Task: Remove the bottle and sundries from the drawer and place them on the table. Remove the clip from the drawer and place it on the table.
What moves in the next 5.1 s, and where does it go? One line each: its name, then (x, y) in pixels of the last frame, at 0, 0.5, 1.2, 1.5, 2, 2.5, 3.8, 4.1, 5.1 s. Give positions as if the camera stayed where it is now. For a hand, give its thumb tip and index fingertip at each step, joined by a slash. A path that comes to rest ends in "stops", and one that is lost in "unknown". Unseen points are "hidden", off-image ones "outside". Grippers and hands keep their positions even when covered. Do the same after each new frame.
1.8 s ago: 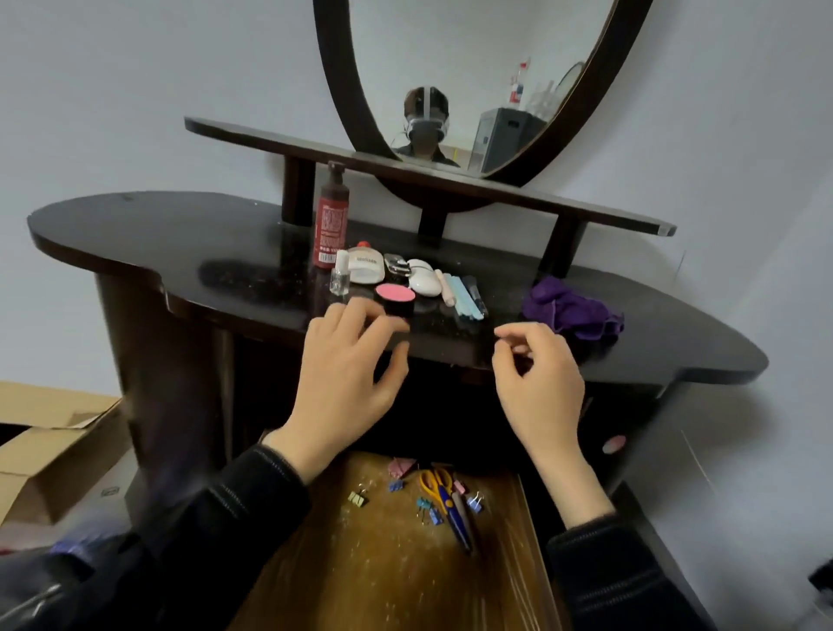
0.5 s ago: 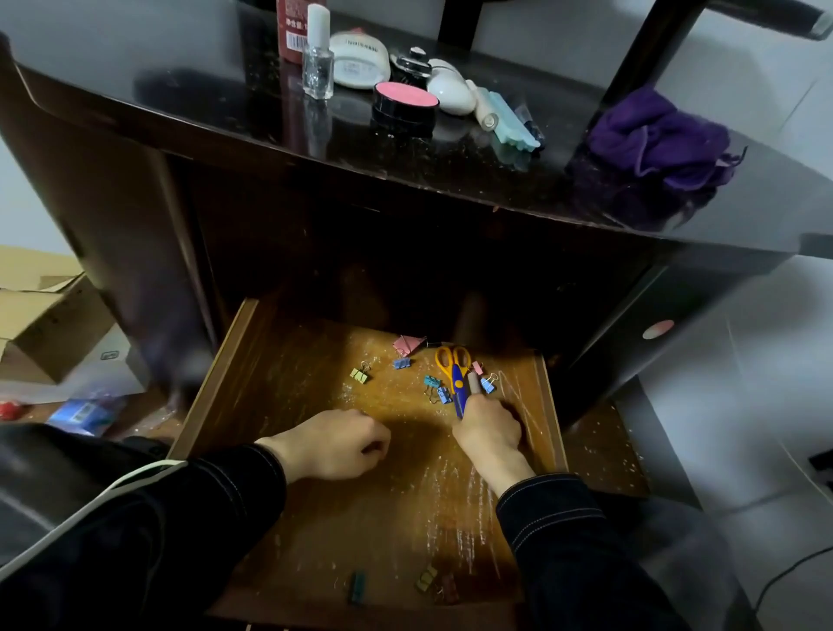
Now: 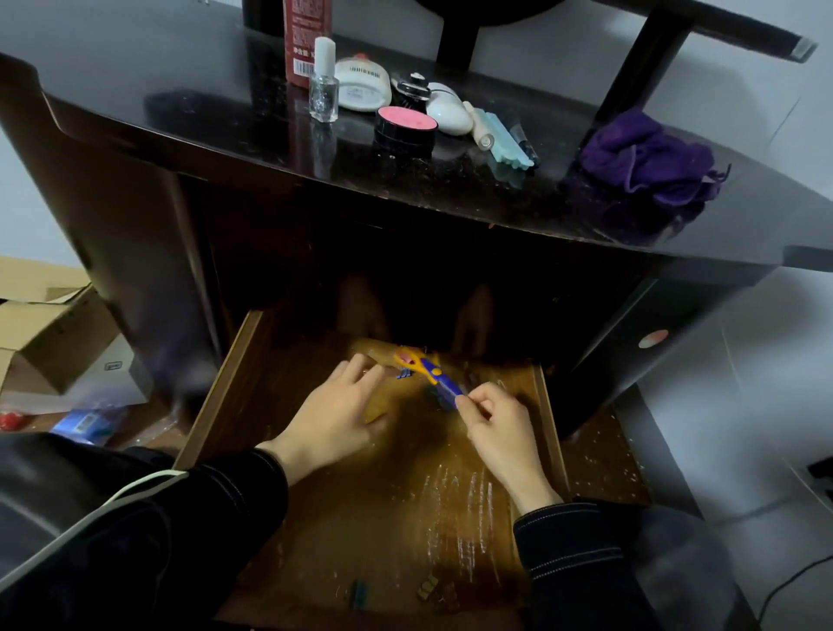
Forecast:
orange and blue scissors: (427, 371) (395, 416) (385, 409) (386, 402) (424, 144) (446, 90) (584, 147) (552, 151) (565, 161)
gray-beige cosmetic tube: hidden hidden (461, 392) (482, 396) (561, 186) (531, 134) (531, 150) stops
left hand: (392, 417)/(393, 371) (393, 424)/(380, 422) (382, 417)/(368, 418) (386, 423)/(373, 433) (461, 172)/(447, 217) (476, 59)/(483, 83) (488, 127)/(497, 136) (490, 122)/(500, 137) (384, 455)/(393, 464)
right hand: (460, 396)/(463, 406) (460, 388)/(461, 405) (454, 408)/(475, 396) (493, 395)/(473, 399) (610, 178)/(579, 174) (550, 127)/(544, 131) (625, 135)/(602, 160) (589, 132)/(583, 161) (410, 537)/(414, 536)

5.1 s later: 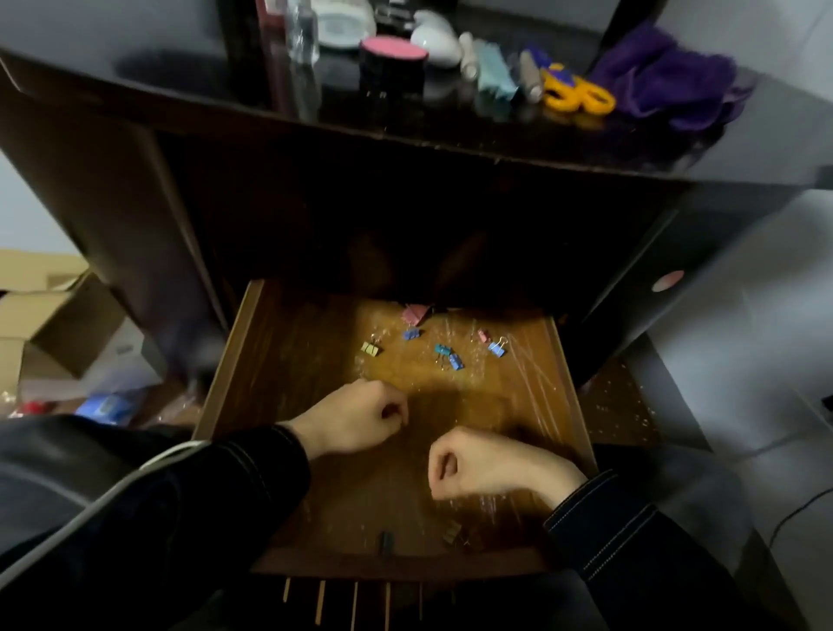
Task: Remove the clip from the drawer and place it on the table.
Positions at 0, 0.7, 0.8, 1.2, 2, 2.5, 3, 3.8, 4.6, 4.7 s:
yellow binder clip: (452, 532) (442, 522) (425, 491) (398, 459) (386, 444) (379, 424) (372, 404) hidden hidden hidden
small pink binder clip: (476, 538) (476, 538) (476, 538) (476, 538) (413, 469) (353, 399) (356, 404) hidden hidden hidden
teal binder clip: (387, 543) (387, 543) (387, 543) (387, 543) (387, 543) (387, 543) (364, 473) (333, 375) hidden hidden
yellow binder clip: (371, 349) (371, 349) (371, 349) (371, 349) (371, 349) (371, 349) (371, 349) (371, 349) (349, 384) hidden
left hand: (399, 414)/(408, 422) (412, 435)/(417, 447) (417, 426)/(416, 440) (417, 428)/(426, 452) (405, 409)/(413, 433) (368, 373)/(375, 386) (372, 374)/(384, 387) (340, 349)/(349, 363) (344, 349)/(360, 368) (348, 356)/(358, 369)
right hand: (430, 490)/(434, 489) (453, 519)/(458, 523) (427, 492)/(438, 495) (414, 438)/(419, 453) (417, 457)/(418, 456) (386, 503)/(381, 501) (391, 518)/(382, 526) (393, 348)/(386, 344) (361, 356)/(354, 357) (391, 343)/(383, 342)

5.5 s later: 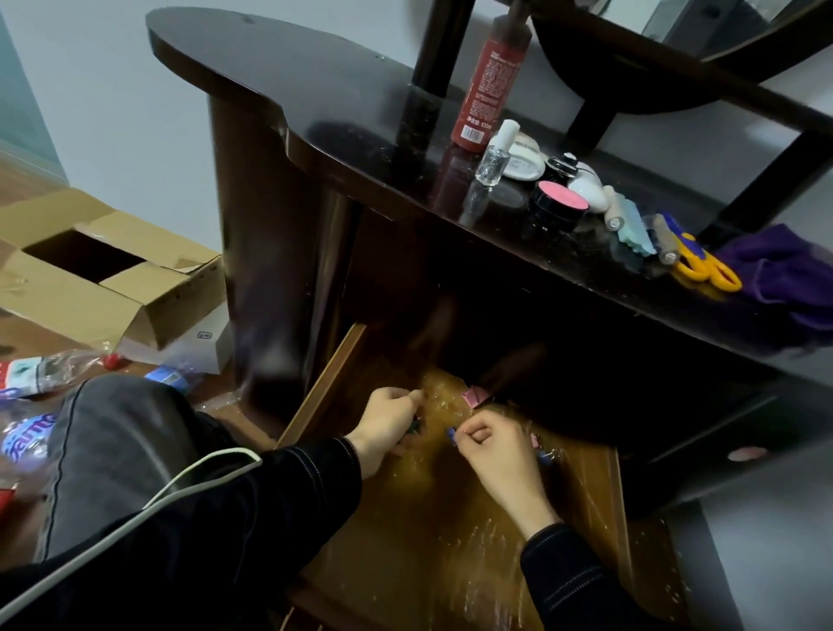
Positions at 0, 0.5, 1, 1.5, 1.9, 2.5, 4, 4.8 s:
blue binder clip: (453, 435) (523, 220) (487, 200) stops
blue binder clip: (506, 460) (506, 460) (506, 460) (506, 460) (506, 460) (471, 457) (427, 456) (429, 455)
teal binder clip: (497, 445) (497, 445) (497, 445) (497, 445) (497, 445) hidden (452, 443) (420, 465)
small pink binder clip: (534, 441) (534, 441) (534, 441) (534, 441) (534, 441) (534, 441) (534, 441) (496, 444)
left hand: (423, 392)/(428, 407) (452, 130)/(410, 206) (476, 145)/(481, 144) (410, 230)/(427, 201) (446, 445)/(449, 457) (445, 443)/(445, 451) (442, 433)/(447, 450) (441, 443)/(451, 454)
right hand: (457, 434)/(459, 438) (535, 223)/(538, 229) (523, 176)/(508, 180) (563, 295)/(543, 297) (510, 467)/(514, 457) (472, 454)/(473, 454) (460, 432)/(457, 443) (500, 441)/(499, 441)

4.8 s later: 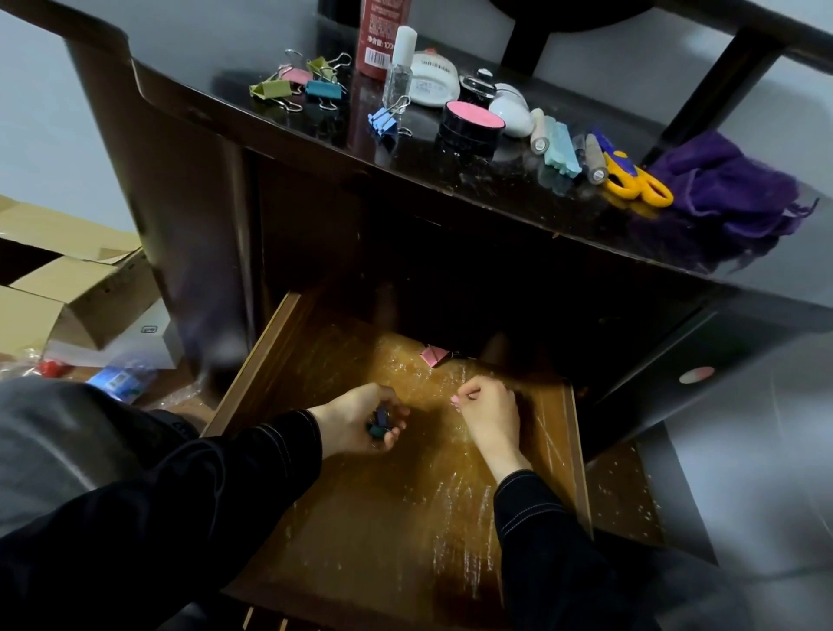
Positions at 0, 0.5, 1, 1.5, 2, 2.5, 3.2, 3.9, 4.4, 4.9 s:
teal binder clip: (375, 431) (370, 428) (366, 426) (344, 403) (346, 408) hidden hidden hidden hidden hidden
large pink binder clip: (433, 355) (433, 355) (433, 355) (432, 357) (441, 416) (497, 433) (524, 159) (527, 165) (518, 168) (487, 153)
left hand: (397, 406)/(408, 415) (404, 404)/(405, 416) (399, 385)/(406, 405) (398, 382)/(395, 392) (389, 387)/(394, 393) (424, 402)/(419, 411) (423, 92)/(422, 113) (466, 138)/(472, 135) (417, 132)/(414, 43) (405, 106)/(370, 70)
right hand: (459, 396)/(459, 395) (489, 407)/(506, 384) (421, 396)/(419, 385) (432, 361)/(436, 374) (436, 422)/(441, 411) (490, 436)/(494, 420) (529, 139)/(550, 147) (535, 151)/(551, 156) (529, 153)/(546, 135) (489, 139)/(507, 157)

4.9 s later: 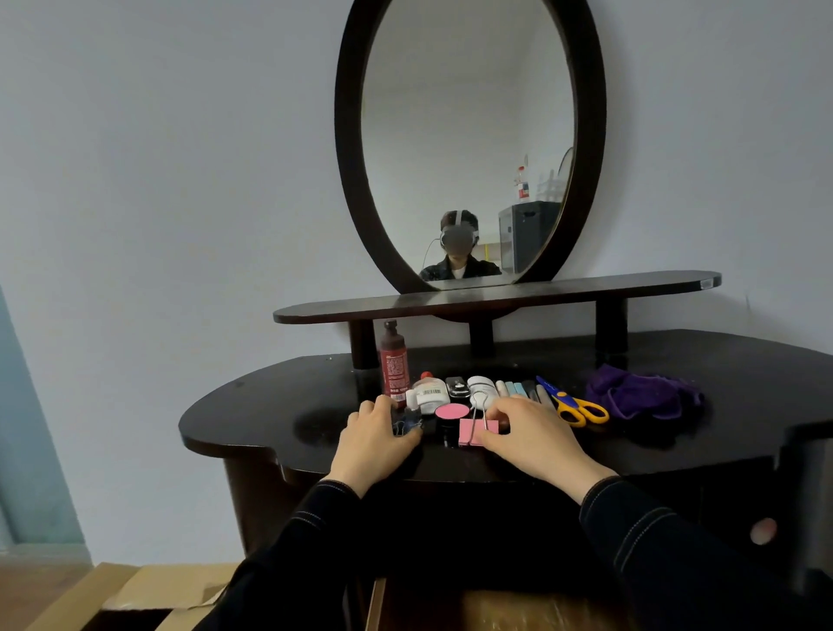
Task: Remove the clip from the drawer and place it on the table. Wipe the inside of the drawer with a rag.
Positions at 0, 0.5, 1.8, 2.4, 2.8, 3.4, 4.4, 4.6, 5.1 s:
left hand: (422, 426)/(397, 411) (418, 422)/(391, 387) outside outside outside (487, 435)/(490, 451) (547, 440)/(542, 437) (553, 439)/(545, 430) (553, 428)/(543, 429)
right hand: (475, 429)/(490, 433) (494, 416)/(501, 398) outside outside outside/(544, 617) (548, 425)/(561, 413) (601, 420)/(592, 412) (621, 385)/(634, 362) (657, 373)/(663, 378)

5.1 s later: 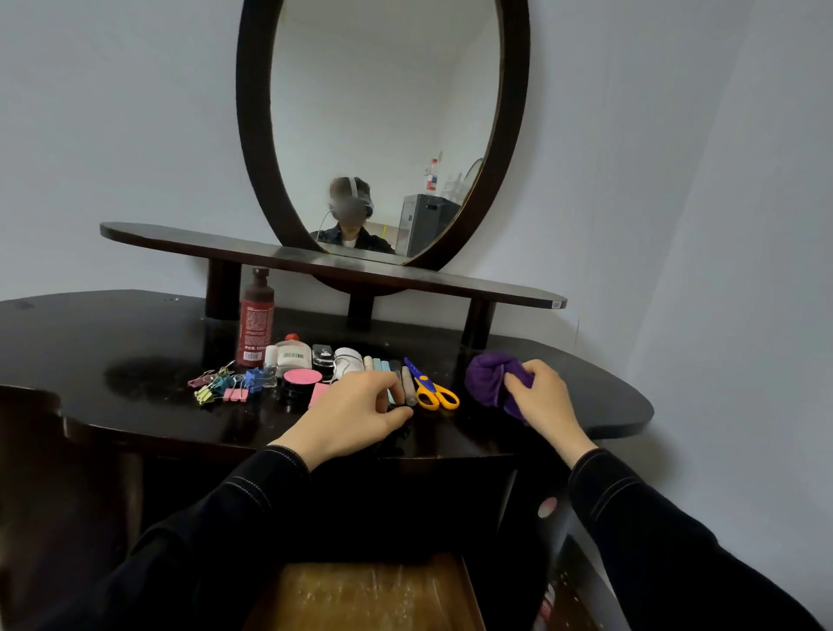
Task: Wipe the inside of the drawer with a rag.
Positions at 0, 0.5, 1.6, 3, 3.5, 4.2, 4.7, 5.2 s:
purple rag: (501, 384) (536, 401) outside hidden hidden hidden hidden hidden
left hand: (410, 408)/(400, 408) (507, 375)/(503, 379) (180, 597)/(201, 586) (185, 622)/(160, 615) (184, 606)/(165, 613) (161, 592)/(163, 614) stops
right hand: (506, 371)/(509, 376) (566, 326)/(554, 311) outside (252, 574)/(248, 558) (249, 598)/(236, 584) (251, 605)/(229, 591) (244, 582)/(234, 567) outside/(209, 613)

